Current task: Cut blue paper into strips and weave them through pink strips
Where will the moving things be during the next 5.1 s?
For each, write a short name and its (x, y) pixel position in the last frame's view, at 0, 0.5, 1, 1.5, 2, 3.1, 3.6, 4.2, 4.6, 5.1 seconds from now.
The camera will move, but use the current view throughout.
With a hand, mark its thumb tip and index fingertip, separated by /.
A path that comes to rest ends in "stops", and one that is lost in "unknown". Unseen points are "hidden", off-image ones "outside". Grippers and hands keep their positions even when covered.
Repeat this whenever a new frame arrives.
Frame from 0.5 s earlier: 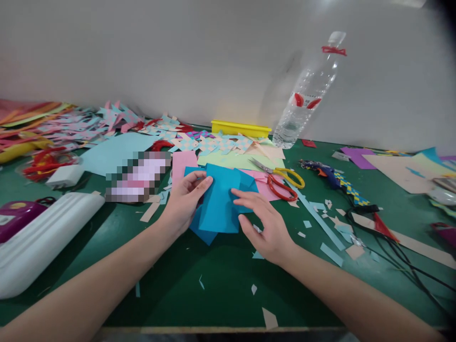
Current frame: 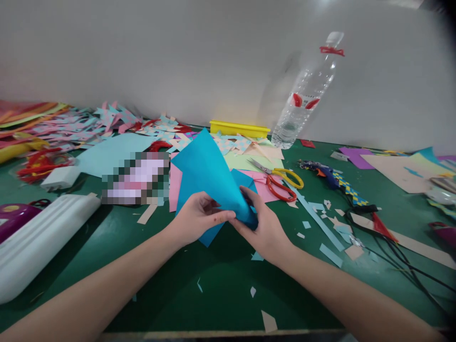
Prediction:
long folded blue paper: (216, 178) (232, 190) (229, 194) (268, 177) (293, 187) (287, 185) (288, 184) (291, 183) (289, 185) (303, 193)
left hand: (237, 213)/(233, 206) (221, 189)/(224, 199) (233, 205)/(234, 205) (239, 220)/(236, 190) (235, 213)/(231, 213) (233, 212)/(228, 217) (235, 213)/(229, 223) (237, 221)/(227, 222) (238, 221)/(223, 224) (240, 225)/(225, 226)
right hand: (232, 220)/(240, 188) (233, 219)/(229, 212) (226, 239)/(217, 221) (245, 206)/(241, 197) (242, 210)/(241, 200) (242, 208)/(243, 206) (242, 209)/(241, 201) (239, 212)/(239, 206) (239, 210)/(241, 209) (239, 214)/(235, 210)

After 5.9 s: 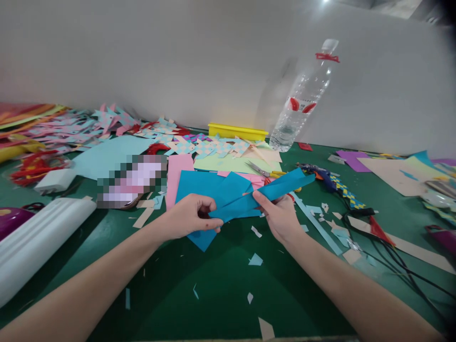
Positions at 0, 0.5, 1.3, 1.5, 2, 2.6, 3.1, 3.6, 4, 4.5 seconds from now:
long folded blue paper: (262, 197) (257, 202) (257, 199) (257, 200) (242, 195) (251, 192) (271, 191) (253, 191) (248, 197) (216, 268)
left hand: (225, 223)/(207, 220) (231, 219)/(219, 227) (230, 216)/(221, 228) (228, 214)/(220, 227) (220, 206)/(212, 214) (232, 213)/(221, 221) (234, 223)/(227, 230) (230, 225)/(213, 223) (226, 226)/(224, 227) (237, 229)/(220, 235)
right hand: (255, 193)/(255, 193) (245, 203)/(249, 199) (250, 199)/(253, 200) (249, 198)/(255, 203) (273, 175)/(272, 193) (243, 204)/(248, 218) (235, 219)/(234, 220) (270, 177)/(275, 194) (281, 170)/(289, 186) (241, 207)/(248, 215)

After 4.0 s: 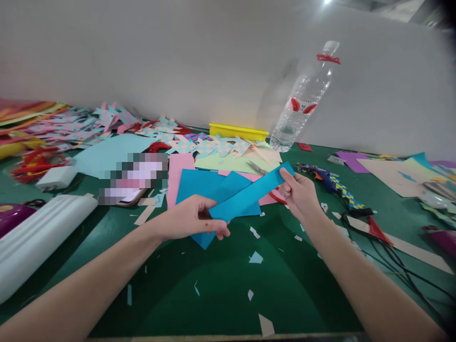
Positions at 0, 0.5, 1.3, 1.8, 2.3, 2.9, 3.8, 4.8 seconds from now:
scissors with red and yellow handles: (261, 171) (261, 171) (261, 171) (261, 171) (261, 171) (261, 171) (261, 171) (272, 178)
long folded blue paper: (249, 196) (218, 264) (218, 266) (219, 268) (223, 268) (230, 274) (208, 191) (181, 263)
left hand: (228, 224)/(225, 225) (238, 226)/(222, 233) (238, 228)/(214, 238) (238, 229)/(213, 236) (231, 209)/(227, 212) (234, 214)/(230, 215) (171, 158)/(171, 160) (206, 203)/(209, 191)
right hand: (282, 169)/(289, 185) (242, 205)/(249, 213) (242, 208)/(249, 216) (240, 211)/(253, 225) (235, 218)/(240, 225) (229, 227)/(231, 236) (243, 208)/(244, 218) (274, 185)/(281, 177)

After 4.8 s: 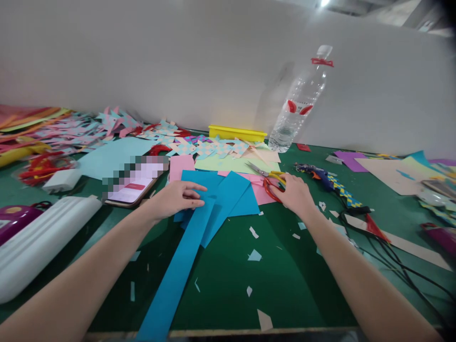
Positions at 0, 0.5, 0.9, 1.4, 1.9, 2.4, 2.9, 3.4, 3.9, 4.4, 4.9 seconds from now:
scissors with red and yellow handles: (270, 179) (273, 174) (258, 178) (250, 191) (265, 177) (270, 189) (266, 201) (266, 201) (263, 208) (260, 209) (256, 210)
long folded blue paper: (182, 261) (181, 236) (186, 234) (174, 209) (207, 224) (214, 212) (215, 211) (215, 210) (215, 217) stops
left hand: (205, 203)/(208, 192) (194, 186)/(195, 172) (200, 184)/(191, 166) (184, 166)/(176, 150) (225, 221)/(231, 197) (220, 217)/(227, 205) (221, 213)/(229, 197) (221, 214)/(230, 198) (219, 209)/(232, 206) (217, 209)/(236, 206) (216, 207)/(236, 205)
right hand: (272, 185)/(279, 178) (275, 180)/(283, 170) (263, 188)/(263, 172) (256, 201)/(253, 184) (267, 186)/(273, 173) (275, 201)/(272, 182) (277, 212)/(264, 195) (277, 213)/(264, 196) (275, 219)/(260, 197) (272, 218)/(257, 201) (267, 221)/(253, 202)

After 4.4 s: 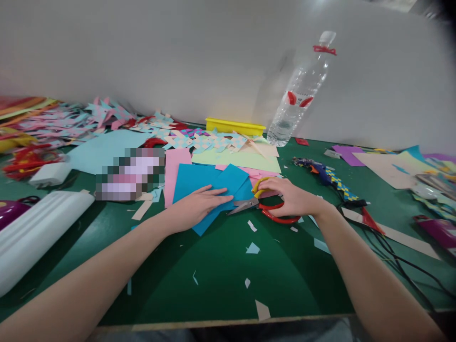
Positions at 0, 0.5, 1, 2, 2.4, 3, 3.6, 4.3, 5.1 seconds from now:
scissors with red and yellow handles: (259, 202) (255, 204) (252, 208) (242, 212) (241, 214) (232, 215) (235, 216) (256, 204) (249, 202)
long folded blue paper: (212, 212) (211, 212) (210, 213) (208, 214) (207, 215) (204, 217) stops
wide blue paper sheet: (195, 176) (195, 176) (195, 176) (195, 176) (195, 176) (195, 176) (195, 176) (203, 172) (205, 173)
left hand: (215, 203)/(234, 199) (214, 201)/(234, 198) (213, 201)/(234, 199) (214, 201)/(233, 199) (215, 200)/(233, 199) (213, 201)/(231, 191) (216, 203)/(230, 191) (211, 201)/(221, 195) (212, 202)/(229, 200)
right hand: (271, 212)/(256, 195) (266, 215)/(252, 196) (261, 219)/(248, 199) (253, 225)/(241, 201) (253, 226)/(241, 203) (244, 225)/(234, 204) (247, 227)/(236, 205) (265, 214)/(254, 197) (260, 211)/(248, 192)

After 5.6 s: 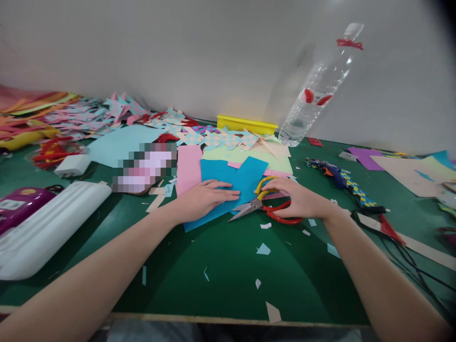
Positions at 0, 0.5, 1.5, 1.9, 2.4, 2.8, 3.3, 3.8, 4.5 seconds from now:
scissors with red and yellow handles: (260, 203) (256, 205) (247, 209) (243, 212) (239, 214) (235, 216) (230, 219) (225, 219) (276, 175)
long folded blue paper: (214, 212) (213, 212) (212, 213) (211, 213) (209, 216) (208, 216) (207, 217) (205, 218) (219, 206)
left hand: (223, 199)/(241, 199) (223, 199)/(242, 200) (223, 199)/(240, 199) (223, 200)/(239, 197) (224, 200)/(230, 198) (224, 200)/(228, 198) (224, 200)/(231, 193) (223, 200)/(231, 192) (227, 197)/(229, 189)
right hand: (274, 212)/(260, 194) (271, 214)/(257, 197) (262, 219)/(249, 198) (257, 221)/(245, 199) (254, 222)/(241, 202) (249, 224)/(237, 204) (242, 228)/(232, 207) (240, 229)/(229, 209) (283, 188)/(280, 172)

